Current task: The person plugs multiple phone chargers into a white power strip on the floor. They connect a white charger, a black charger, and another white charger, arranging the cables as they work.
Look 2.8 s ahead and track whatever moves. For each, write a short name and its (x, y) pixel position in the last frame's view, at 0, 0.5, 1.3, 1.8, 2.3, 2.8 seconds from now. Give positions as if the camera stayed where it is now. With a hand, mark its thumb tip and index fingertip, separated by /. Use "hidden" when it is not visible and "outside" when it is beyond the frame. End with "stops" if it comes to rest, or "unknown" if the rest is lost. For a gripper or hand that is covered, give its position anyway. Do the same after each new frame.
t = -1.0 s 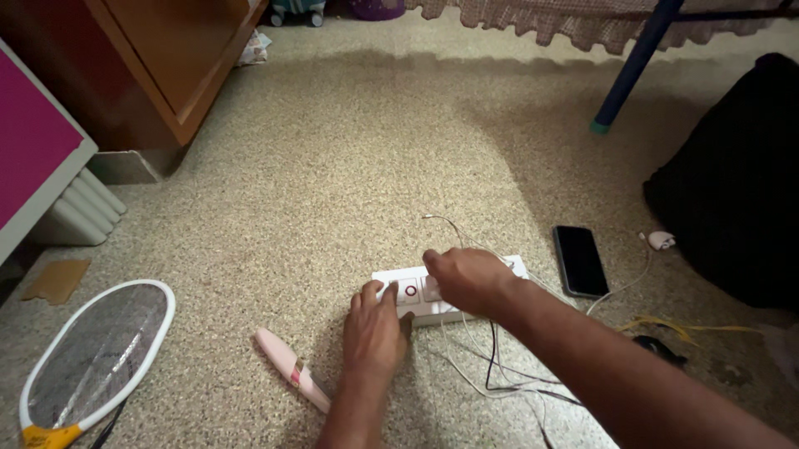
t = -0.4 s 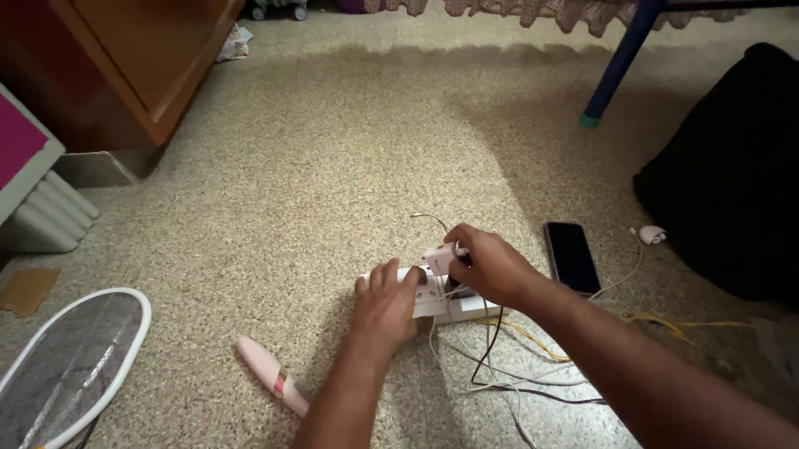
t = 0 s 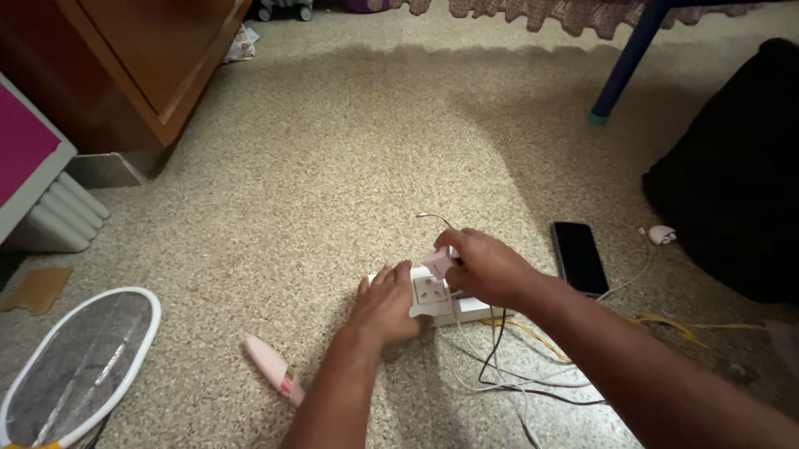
white phone charger with cable: (439, 262) (428, 268) (428, 288) (430, 291) (425, 290) (420, 292)
left hand: (431, 331)/(405, 263) (430, 327)/(397, 256) (406, 292)/(396, 269) (422, 295)/(414, 283) (405, 305)/(408, 263) (415, 320)/(406, 272)
right hand: (450, 273)/(441, 252) (439, 272)/(423, 263) (428, 278)/(430, 278) (428, 281)/(434, 277) (430, 281)/(434, 270) (423, 280)/(437, 270)

